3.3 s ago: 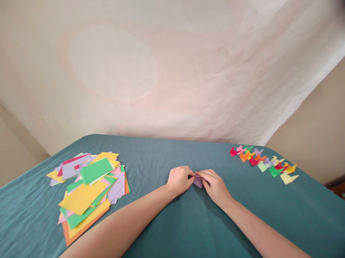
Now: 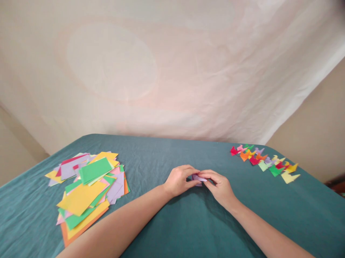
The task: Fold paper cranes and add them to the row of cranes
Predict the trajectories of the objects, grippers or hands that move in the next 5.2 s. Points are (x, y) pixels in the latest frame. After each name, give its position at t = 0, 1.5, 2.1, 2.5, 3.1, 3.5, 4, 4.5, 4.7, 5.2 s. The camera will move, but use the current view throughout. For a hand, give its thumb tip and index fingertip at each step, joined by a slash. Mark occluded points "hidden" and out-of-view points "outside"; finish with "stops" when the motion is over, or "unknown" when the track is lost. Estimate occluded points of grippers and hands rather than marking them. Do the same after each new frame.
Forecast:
left hand: (202, 183)/(202, 173) (199, 178)/(200, 176) stops

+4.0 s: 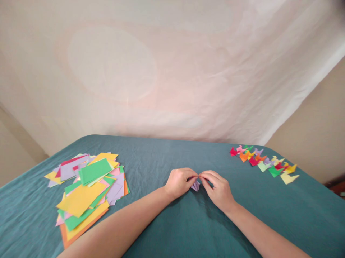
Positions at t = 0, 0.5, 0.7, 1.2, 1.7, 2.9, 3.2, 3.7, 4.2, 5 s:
right hand: (203, 179)/(199, 178) (203, 180)/(199, 177) (203, 180)/(198, 178) (202, 180)/(197, 177) (205, 180)/(199, 178) (202, 179)/(199, 177) (200, 180)/(197, 179) (200, 182)/(195, 179) (201, 183)/(195, 180) (203, 186)/(195, 181)

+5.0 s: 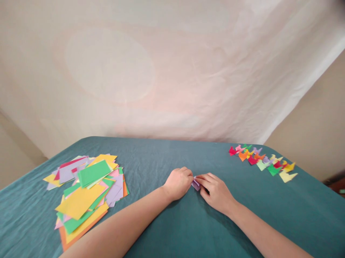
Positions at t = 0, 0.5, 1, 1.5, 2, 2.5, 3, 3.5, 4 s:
lilac folded origami paper: (196, 184) (195, 184) (195, 184) (196, 183) (197, 183) (197, 183) (197, 182) (197, 182) (197, 177)
left hand: (193, 181)/(193, 181) (189, 181)/(195, 182) (190, 181)/(197, 181) (188, 182)/(198, 181) (188, 182)/(198, 181) (188, 183)/(198, 180) (192, 183)/(196, 182) (195, 183)/(199, 177) (196, 179)/(198, 176)
right hand: (202, 186)/(194, 181) (203, 185)/(193, 184) (200, 187)/(194, 185) (203, 193)/(194, 189) (206, 193)/(197, 193) (215, 192)/(199, 194) (198, 184)/(202, 180) (197, 185)/(201, 181) (199, 181)/(199, 178)

